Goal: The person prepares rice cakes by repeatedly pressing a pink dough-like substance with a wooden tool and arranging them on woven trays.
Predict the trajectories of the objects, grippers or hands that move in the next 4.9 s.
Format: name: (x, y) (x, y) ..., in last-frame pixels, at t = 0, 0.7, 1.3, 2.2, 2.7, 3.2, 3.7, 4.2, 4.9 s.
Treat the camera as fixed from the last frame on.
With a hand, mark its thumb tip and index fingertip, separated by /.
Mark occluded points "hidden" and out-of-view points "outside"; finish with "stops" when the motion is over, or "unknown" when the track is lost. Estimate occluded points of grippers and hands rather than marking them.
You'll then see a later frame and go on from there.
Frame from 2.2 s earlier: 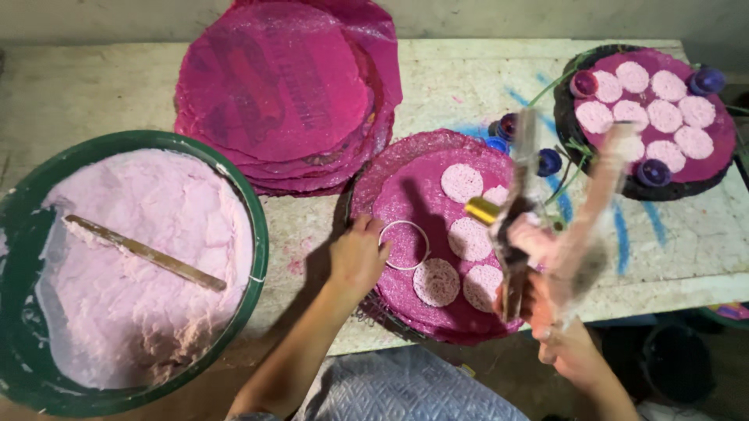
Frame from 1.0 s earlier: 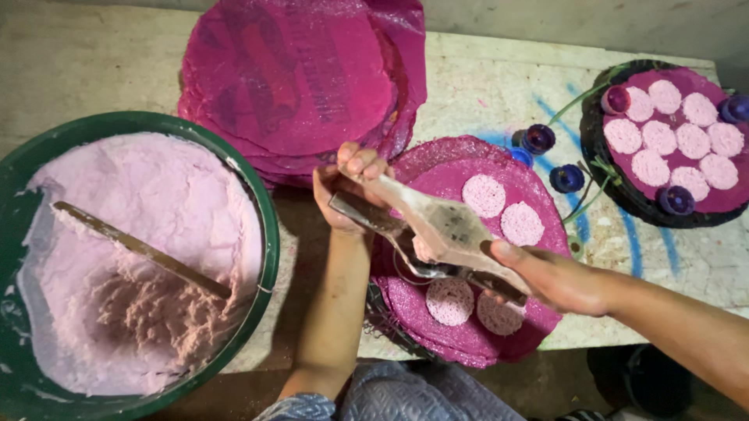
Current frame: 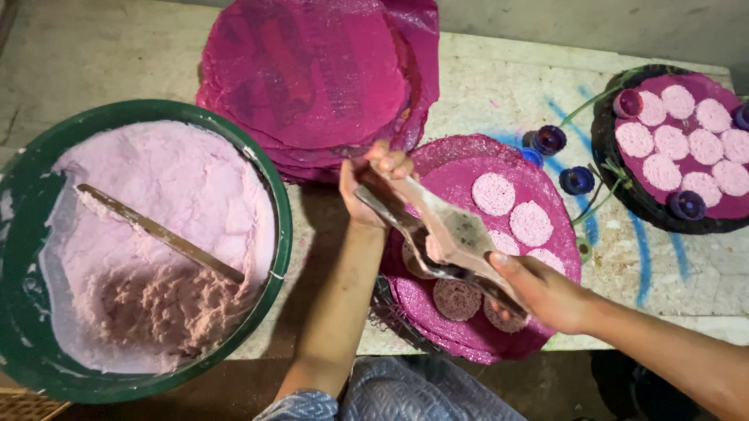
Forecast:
wooden dough press with brass nozzle: (447, 237) (456, 226) (644, 262) (501, 206) (472, 195) (453, 180) (466, 177) (417, 129) (335, 115)
white ring mold: (424, 255) (424, 255) (430, 250) (449, 210) stops
left hand: (350, 159)/(374, 163) (370, 137)/(398, 146) (439, 279)/(431, 203) (407, 118)/(447, 125) (395, 133)/(410, 139) (382, 115)/(397, 124) (400, 112)/(413, 121) (325, 108)/(363, 89) (383, 221)/(375, 197)
right hand: (498, 256)/(486, 290) (508, 252)/(484, 264) (719, 353)/(624, 266) (549, 212)/(539, 260) (523, 198)/(530, 243) (501, 196)/(501, 225) (521, 189)/(525, 222) (468, 163)/(469, 182) (483, 145)/(493, 127)

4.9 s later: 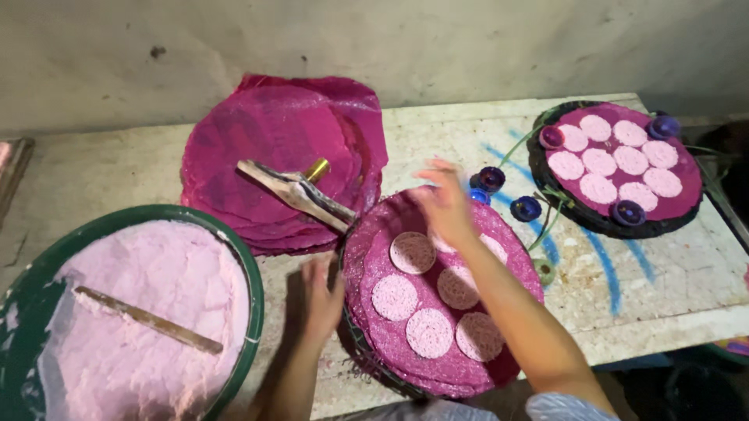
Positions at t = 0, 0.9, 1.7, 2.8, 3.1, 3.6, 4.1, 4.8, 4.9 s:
dark woven tray with ten rice cakes: (616, 166) (616, 166) (616, 166) (631, 175) (663, 201) (736, 331) (744, 340) outside outside
left hand: (342, 272)/(331, 251) (361, 286)/(356, 278) (376, 272)/(372, 262) (597, 202)/(575, 195) (605, 249)/(601, 238) (606, 216)/(613, 218) (619, 187)/(621, 186) (587, 197)/(583, 186) (598, 205)/(592, 195)
right hand: (415, 194)/(419, 178) (545, 306)/(542, 294) (577, 302)/(574, 296) (701, 230)/(702, 214) (734, 283)/(738, 258) outside outside outside outside

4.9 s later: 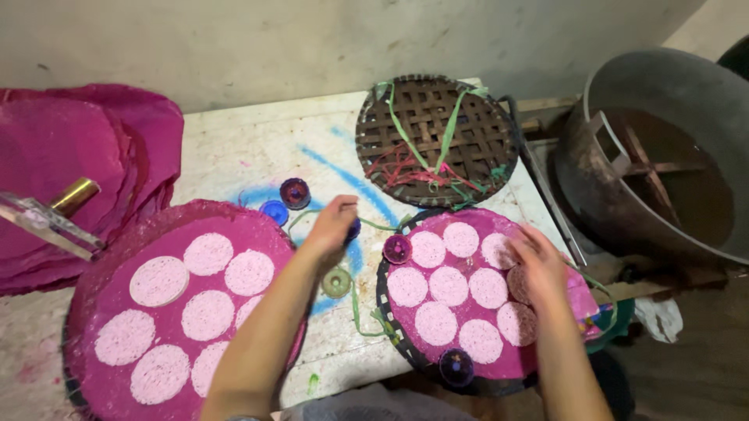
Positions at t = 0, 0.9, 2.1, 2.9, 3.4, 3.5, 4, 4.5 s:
white ring mold: (159, 281) (159, 281) (159, 281) (159, 281) (159, 281) (159, 281) (235, 203) (472, 242)
magenta mesh sheet with eight rice cakes: (190, 316) (190, 316) (190, 316) (191, 316) (180, 323) (173, 328) (243, 276) (472, 294)
woven tray with green and red strings: (437, 140) (425, 148) (464, 300) stops
left hand: (356, 212)/(358, 201) (383, 203)/(384, 194) (373, 283)/(367, 263) outside/(75, 415) (87, 383)/(73, 386) (81, 379)/(69, 386) (118, 289)/(95, 298) (402, 252)/(391, 246)
right hand: (518, 244)/(522, 228) (463, 160)/(466, 165) (552, 326)/(577, 312) (228, 231)/(216, 218) (209, 234)/(212, 228) (201, 236)/(203, 232) (343, 194)/(347, 192) (559, 262)/(565, 260)

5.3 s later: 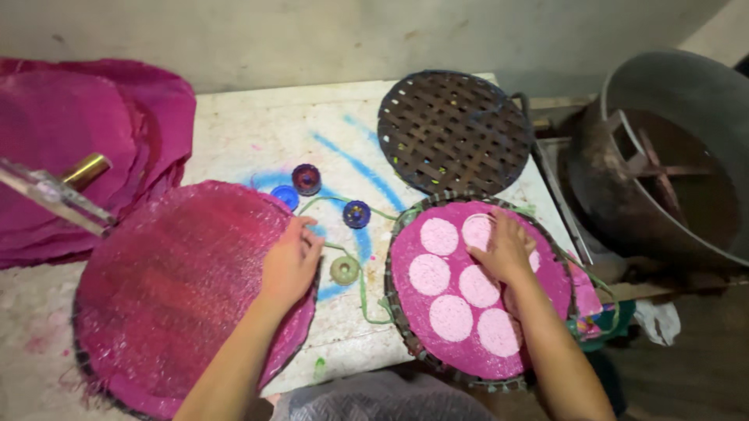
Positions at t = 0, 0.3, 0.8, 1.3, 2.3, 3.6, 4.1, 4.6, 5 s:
wooden dough press with brass nozzle: (52, 193) (52, 193) (52, 193) (52, 193) (52, 193) (52, 193) (52, 193) (57, 199) (28, 142)
white ring mold: (481, 232) (457, 224) (213, 337) (172, 335) stops
dark red plastic spacer cap: (305, 178) (305, 178) (305, 178) (316, 190) (401, 241) (458, 211) stops
dark blue plastic spacer cap: (356, 214) (356, 214) (356, 214) (321, 186) (401, 236) (567, 325) (540, 355) hidden hidden
bright blue plastic spacer cap: (284, 198) (284, 198) (284, 198) (284, 198) (449, 213) (403, 310) (419, 306) stops
left hand: (321, 240)/(313, 225) (269, 290)/(265, 277) (182, 341)/(178, 324) (145, 358)/(132, 335) (393, 224)/(407, 223) (401, 306)/(394, 292) (317, 320)/(316, 300) (106, 356)/(87, 343) (105, 354)/(64, 338)
right hand: (467, 251)/(495, 208) (440, 247)/(479, 200) (277, 274)/(283, 243) (323, 200)/(316, 170) (428, 232)/(438, 202) (537, 328)/(577, 312) (405, 284)/(411, 254) (96, 233)/(82, 199) (48, 182)/(63, 159)

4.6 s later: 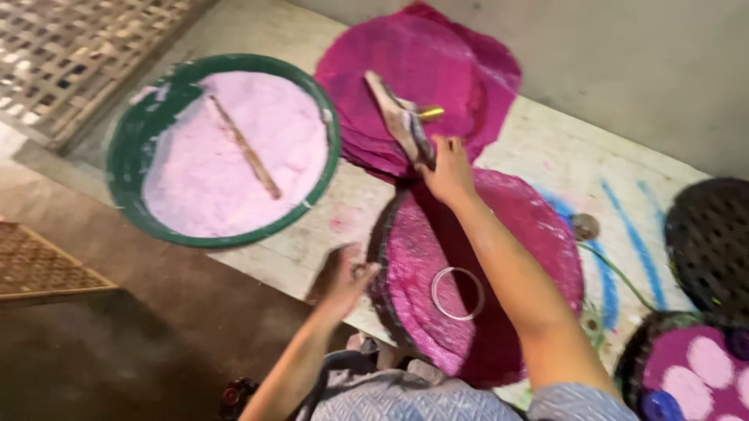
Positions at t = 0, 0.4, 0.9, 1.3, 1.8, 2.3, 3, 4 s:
wooden dough press with brass nozzle: (403, 123) (415, 69) (539, 203) (393, 379) (163, 216) (103, 105) (73, 116) (168, 143)
flat wooden stick: (245, 146) (245, 146) (245, 146) (245, 146) (245, 146) (266, 159) hidden hidden
left hand: (378, 266)/(360, 243) (400, 269)/(383, 239) (438, 252)/(428, 211) (369, 401)/(400, 365) (162, 238)/(183, 231) (142, 152)/(139, 130) (123, 131)/(82, 106) (199, 161)/(199, 127)
right hand: (420, 166)/(435, 136) (427, 111)/(443, 98) (549, 257)/(548, 229) (466, 388)/(451, 320) (318, 257)/(338, 238) (241, 139)/(256, 120) (223, 187)/(193, 166) (203, 161)/(194, 145)

